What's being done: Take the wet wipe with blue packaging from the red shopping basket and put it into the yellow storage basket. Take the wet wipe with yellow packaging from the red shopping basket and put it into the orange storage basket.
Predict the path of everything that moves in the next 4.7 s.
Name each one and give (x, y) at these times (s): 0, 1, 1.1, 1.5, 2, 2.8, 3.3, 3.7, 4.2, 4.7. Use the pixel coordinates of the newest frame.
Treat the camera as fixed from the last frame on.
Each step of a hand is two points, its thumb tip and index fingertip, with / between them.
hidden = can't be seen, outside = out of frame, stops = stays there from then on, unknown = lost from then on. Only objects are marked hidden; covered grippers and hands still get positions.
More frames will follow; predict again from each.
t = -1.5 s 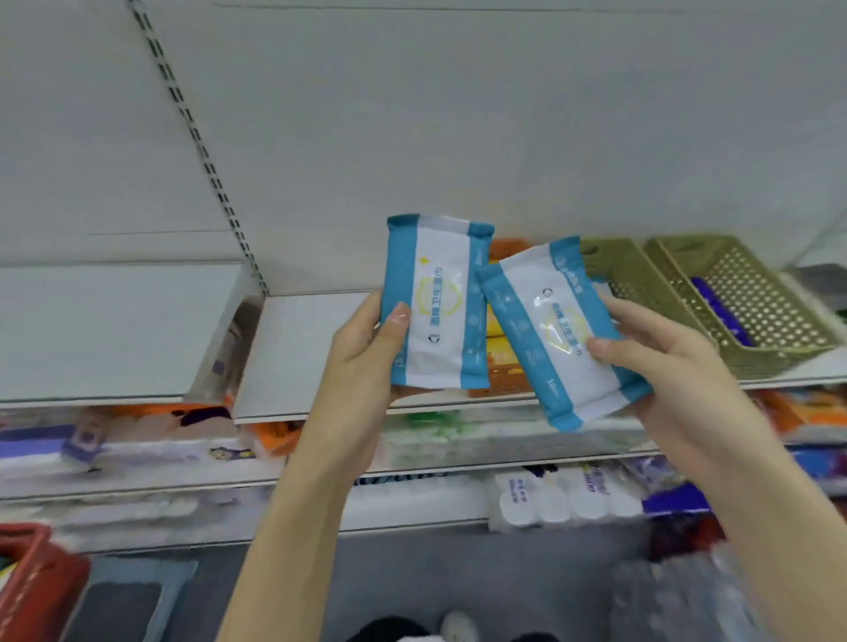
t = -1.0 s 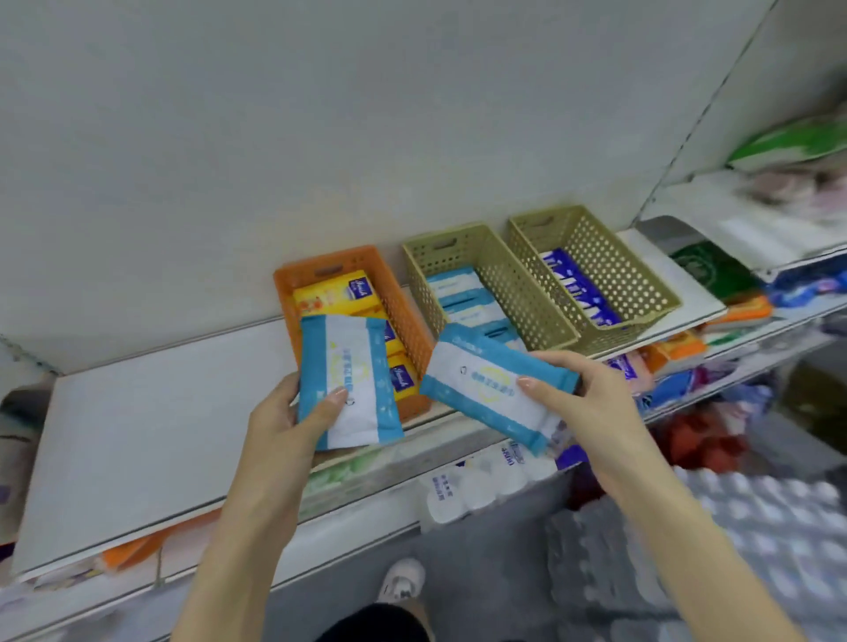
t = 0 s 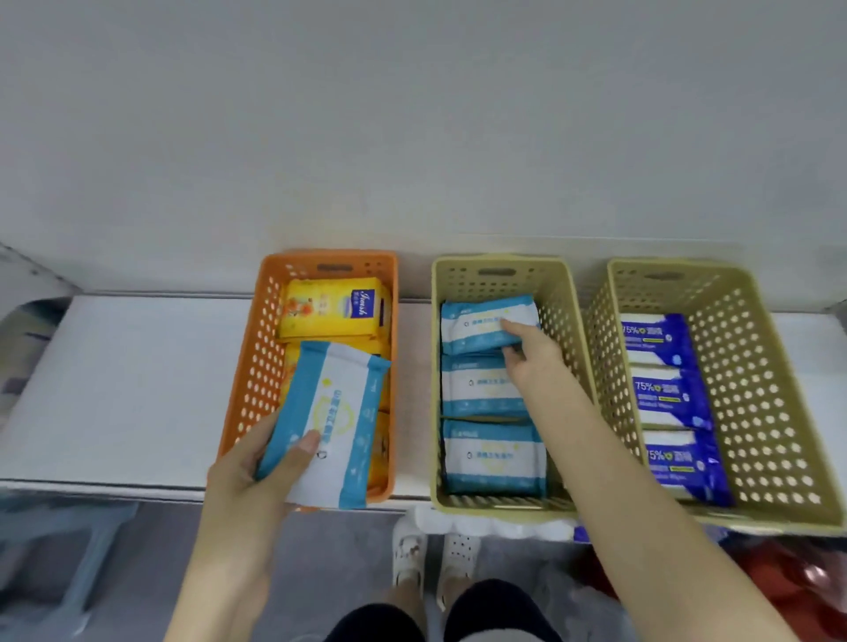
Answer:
blue and white wet wipe pack: (327, 424) (367, 373) (375, 375) (425, 394) (499, 383) (489, 378) (497, 386) (497, 386) hidden hidden
left hand: (316, 432)/(318, 405) (356, 380)/(352, 352) (365, 381)/(362, 356) (415, 396)/(421, 375) (420, 387)/(429, 369) (449, 406)/(428, 349) (447, 406)/(426, 350) (316, 500)/(289, 468) outside outside
right hand: (494, 321)/(503, 319) (509, 332)/(505, 347) (511, 333)/(503, 347) (481, 357)/(459, 350) (521, 395)/(520, 387) (514, 389)/(539, 363) (520, 383)/(545, 354) (366, 465)/(356, 399) outside outside

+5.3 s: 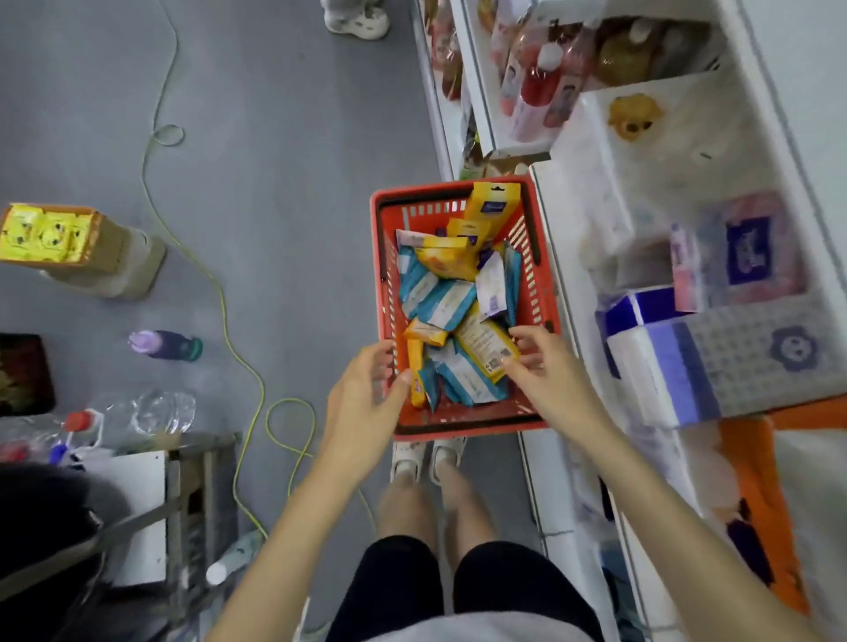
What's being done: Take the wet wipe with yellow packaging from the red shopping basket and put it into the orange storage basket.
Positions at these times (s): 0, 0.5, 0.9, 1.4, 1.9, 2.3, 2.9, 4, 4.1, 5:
yellow wet wipe pack: (486, 344) (486, 344) (478, 343) (476, 354) (495, 356) (507, 353) (643, 357) hidden hidden hidden
yellow wet wipe pack: (447, 262) (447, 262) (454, 270) (455, 262) (457, 257) (457, 271) (527, 290) hidden hidden hidden
left hand: (408, 371)/(398, 343) (446, 261)/(432, 238) (460, 273)/(440, 239) (457, 264)/(440, 243) (456, 257)/(430, 252) (448, 264)/(449, 267) (543, 331)/(533, 274) unknown
right hand: (498, 355)/(506, 327) (490, 340)/(505, 324) (481, 349)/(503, 335) (474, 357)/(493, 351) (493, 361)/(504, 361) (504, 359)/(516, 351) (636, 386)/(652, 333) unknown

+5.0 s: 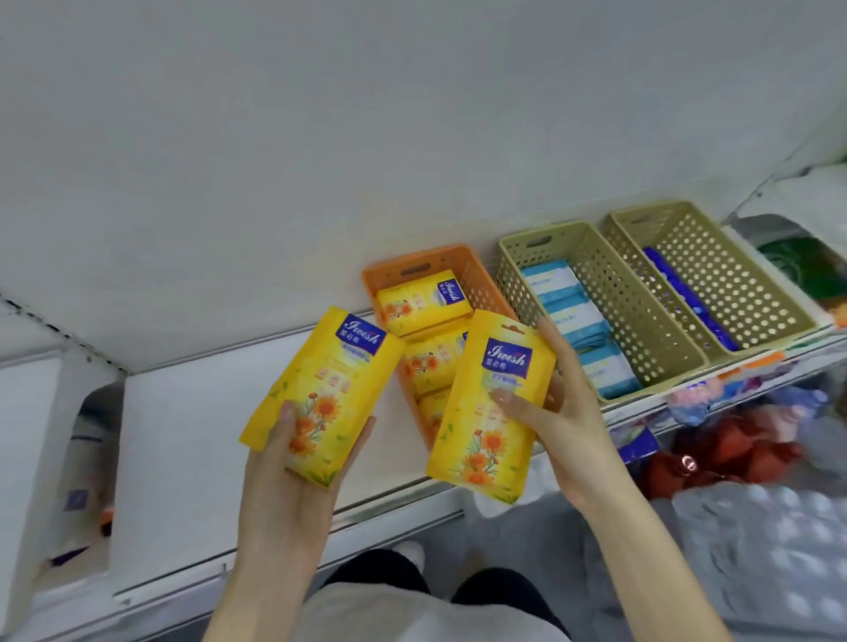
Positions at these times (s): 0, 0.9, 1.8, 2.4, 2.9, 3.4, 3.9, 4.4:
yellow wet wipe pack: (492, 405) (478, 367) (452, 350) (448, 350) stops
yellow wet wipe pack: (324, 394) (330, 395) (332, 401) (334, 393) (418, 382) (481, 383) (481, 409) (476, 409)
left hand: (290, 399)/(306, 376) (302, 400)/(308, 382) (305, 412)/(314, 392) (306, 404)/(314, 385) (386, 386)/(389, 369) (398, 387)/(382, 364) (440, 420)/(427, 393) (432, 417)/(413, 392)
right hand: (493, 398)/(532, 323) (483, 347)/(519, 302) (474, 340)/(482, 348) (475, 348)/(479, 360) (491, 327)/(483, 314) (491, 362)/(477, 349) (478, 385)/(466, 380) (477, 388)/(462, 369)

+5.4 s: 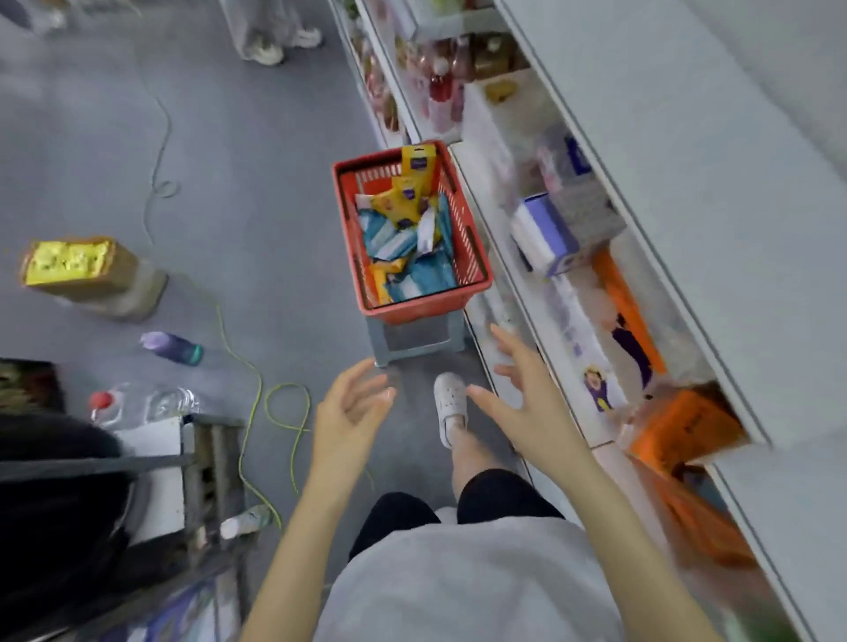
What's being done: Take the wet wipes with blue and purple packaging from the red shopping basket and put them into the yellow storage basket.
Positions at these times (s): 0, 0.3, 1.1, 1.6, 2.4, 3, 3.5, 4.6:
purple and white alcohol wipe pack: (426, 230) (426, 230) (423, 227) (425, 235) (483, 90) (732, 164) hidden hidden
blue and white wet wipe pack: (397, 245) (397, 245) (400, 239) (402, 247) (447, 109) (631, 149) outside hidden
left hand: (391, 394)/(382, 362) (371, 297)/(356, 281) (395, 236)/(389, 244) (407, 236)/(392, 238) (446, 89)/(462, 88) (733, 143)/(764, 135) unknown
right hand: (469, 387)/(490, 323) (442, 271)/(451, 237) (420, 235)/(425, 237) (430, 241)/(427, 238) (484, 108)/(486, 88) (727, 185)/outside unknown

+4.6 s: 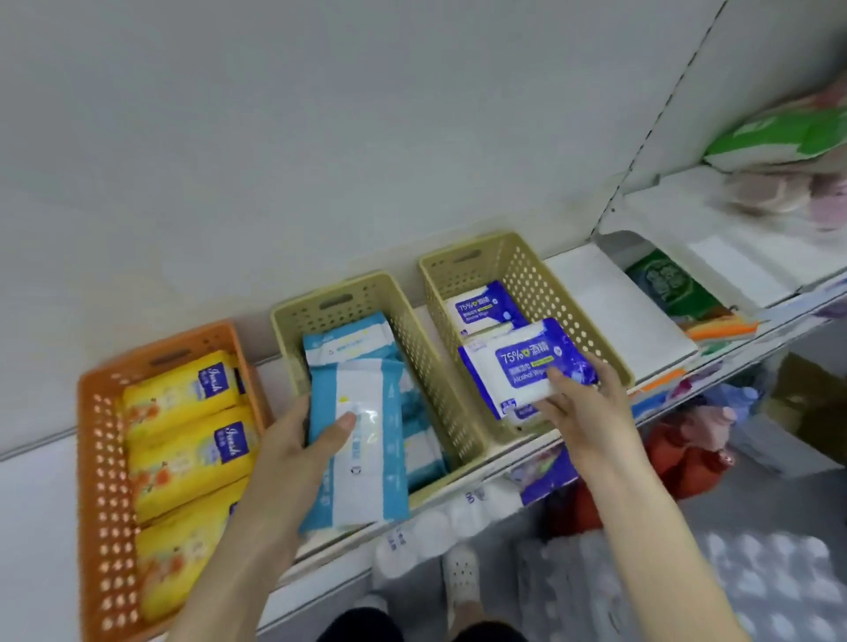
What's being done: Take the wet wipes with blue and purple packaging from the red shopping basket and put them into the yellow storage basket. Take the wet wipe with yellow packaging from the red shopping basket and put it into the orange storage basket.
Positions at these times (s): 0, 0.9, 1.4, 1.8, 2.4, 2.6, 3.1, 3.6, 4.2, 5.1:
purple and white alcohol wipe pack: (527, 367) (480, 303) stops
blue and white wet wipe pack: (355, 443) (375, 415) (392, 401) (389, 408) (402, 398) (392, 454) (395, 462) (380, 480) stops
left hand: (353, 411)/(354, 391) (364, 394)/(361, 374) (390, 394)/(382, 364) (363, 390)/(368, 376) (283, 433)/(276, 404) (315, 458)/(310, 426) (324, 485)/(328, 447) outside unknown
right hand: (549, 368)/(572, 353) (495, 307)/(490, 315) (473, 283)/(471, 284) (396, 369)/(390, 363) (419, 379)/(402, 369) (403, 425)/(387, 415) (407, 437)/(392, 416) (243, 530)/(205, 515) unknown

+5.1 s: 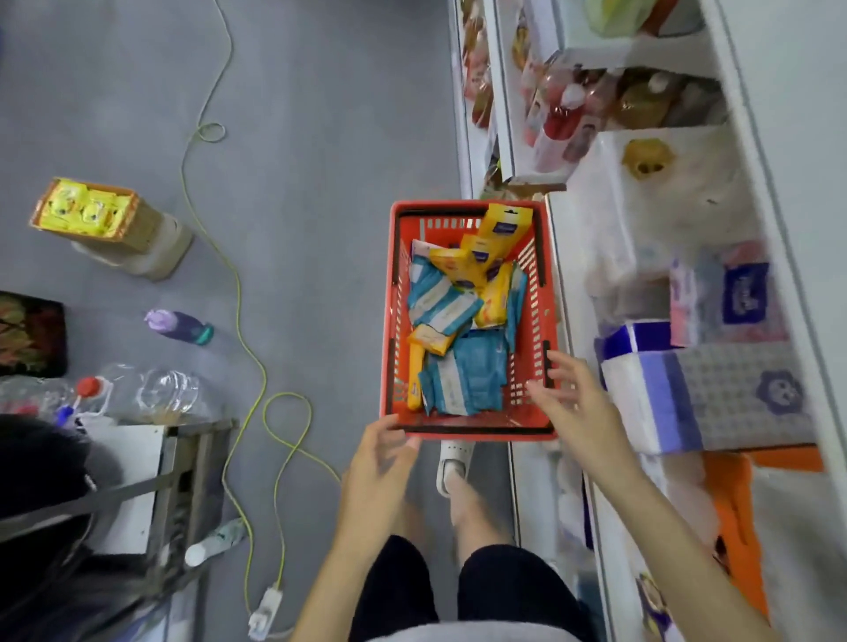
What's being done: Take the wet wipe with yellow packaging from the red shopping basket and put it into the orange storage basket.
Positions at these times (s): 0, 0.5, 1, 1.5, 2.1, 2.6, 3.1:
yellow wet wipe pack: (495, 297) (495, 297) (492, 294) (528, 288) hidden hidden hidden
yellow wet wipe pack: (431, 339) (431, 339) (438, 332) (426, 300) (823, 561) hidden hidden
left hand: (415, 439)/(409, 417) (440, 340)/(442, 346) (440, 323)/(441, 332) (417, 310)/(415, 296) (728, 603)/(706, 337) unknown
right hand: (528, 380)/(542, 348) (491, 320)/(493, 328) (492, 300)/(494, 301) (533, 304)/(532, 300) unknown

